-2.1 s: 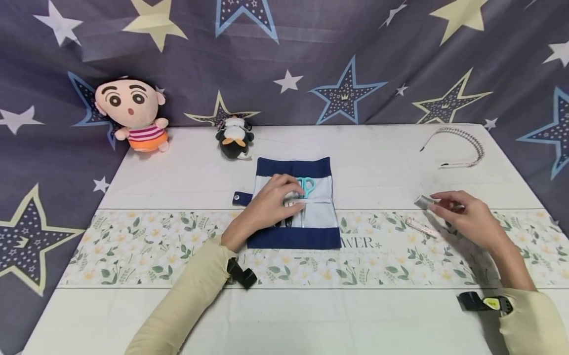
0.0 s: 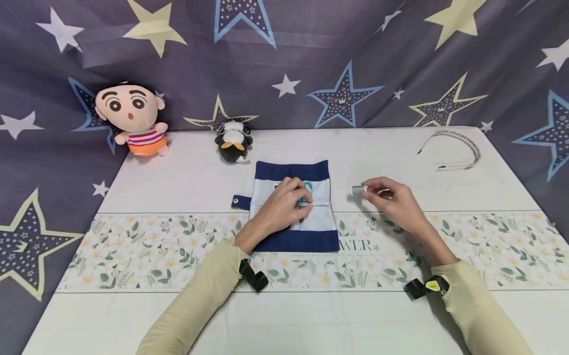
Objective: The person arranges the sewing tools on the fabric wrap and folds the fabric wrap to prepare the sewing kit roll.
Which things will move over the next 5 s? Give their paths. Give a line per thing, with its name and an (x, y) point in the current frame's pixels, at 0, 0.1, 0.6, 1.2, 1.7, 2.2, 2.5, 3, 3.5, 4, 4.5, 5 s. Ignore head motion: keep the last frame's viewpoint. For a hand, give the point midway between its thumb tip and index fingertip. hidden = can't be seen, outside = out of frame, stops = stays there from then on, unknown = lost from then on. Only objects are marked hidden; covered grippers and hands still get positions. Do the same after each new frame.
small silver metal sewing tool: (359, 190) (353, 189) (334, 189) (325, 192) (323, 194) stops
right hand: (357, 189) (352, 187) (332, 187) (321, 189) (320, 192) (316, 191) stops

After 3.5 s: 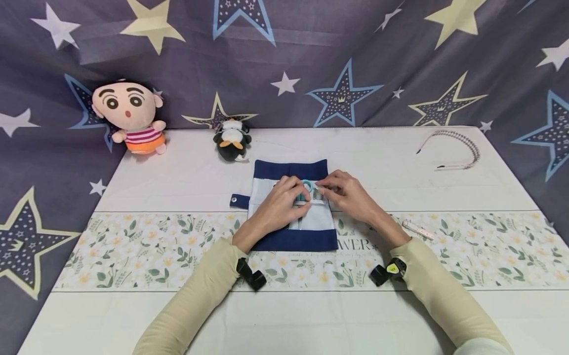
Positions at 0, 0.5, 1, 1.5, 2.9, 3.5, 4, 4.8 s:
right hand: (312, 188) (312, 189) (314, 191) (313, 191) (314, 197) (323, 187) (379, 190) (421, 229)

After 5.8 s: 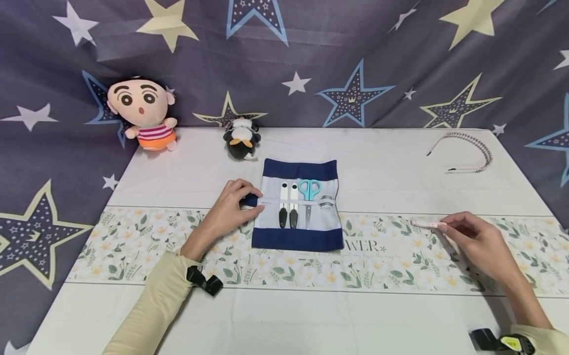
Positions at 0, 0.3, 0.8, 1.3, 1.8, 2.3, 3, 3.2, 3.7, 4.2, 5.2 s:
pink seam ripper: (429, 225) (423, 217) (406, 204) (376, 190) (340, 176) (310, 172) (279, 187) (278, 188) (274, 188) (273, 188) (268, 188)
right hand: (433, 224) (429, 215) (410, 200) (380, 185) (345, 171) (314, 164) (280, 177) (278, 179) (272, 180) (269, 179) (262, 179)

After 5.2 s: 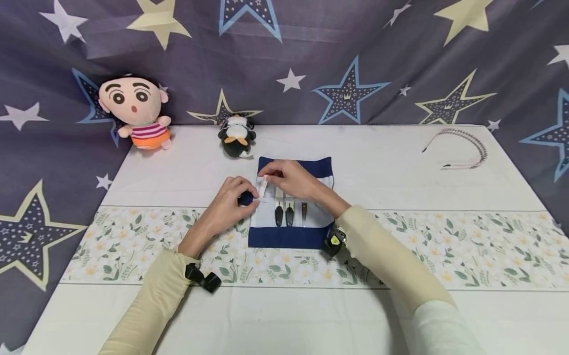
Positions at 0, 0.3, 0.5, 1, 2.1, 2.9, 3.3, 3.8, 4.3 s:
pink seam ripper: (263, 186) (261, 186) (260, 185) (262, 187) (262, 189) (262, 195) (260, 199) stops
right hand: (257, 177) (252, 178) (254, 179) (255, 179) (256, 179) (257, 184) (254, 189) (254, 190) (263, 179)

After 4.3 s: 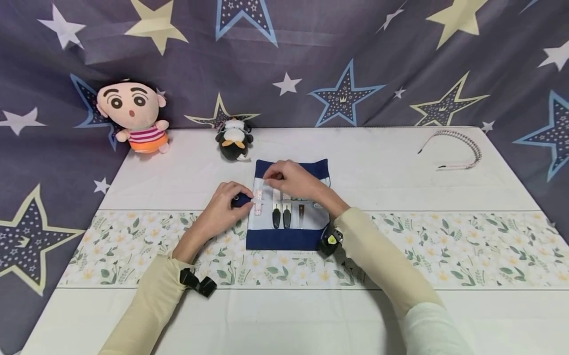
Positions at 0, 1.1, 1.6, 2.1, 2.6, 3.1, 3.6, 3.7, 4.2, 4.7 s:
navy and light blue fabric wrap: (290, 205) (289, 205) (289, 205) (293, 203) (302, 195) (312, 194) stops
small silver metal sewing tool: hidden (319, 200) (318, 200) (322, 205) (321, 212) (319, 217) stops
pink seam ripper: (258, 202) (258, 202) (258, 202) (263, 195) (280, 177) (303, 170) (310, 170) stops
left hand: (248, 200) (243, 243) (244, 246) (239, 231) (242, 194) (260, 171) (268, 165) (267, 166) (278, 217) (271, 228)
right hand: (260, 181) (312, 161) (313, 160) (326, 166) (348, 189) (357, 216) (355, 226) stops

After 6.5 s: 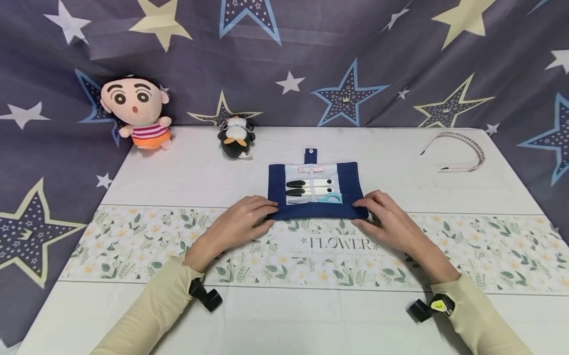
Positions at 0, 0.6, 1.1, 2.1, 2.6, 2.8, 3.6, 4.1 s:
left hand: (272, 215) (267, 207) (268, 193) (268, 180) stops
right hand: (347, 213) (350, 209) (349, 198) (346, 179) (345, 180) (344, 182) (346, 182) (341, 175)

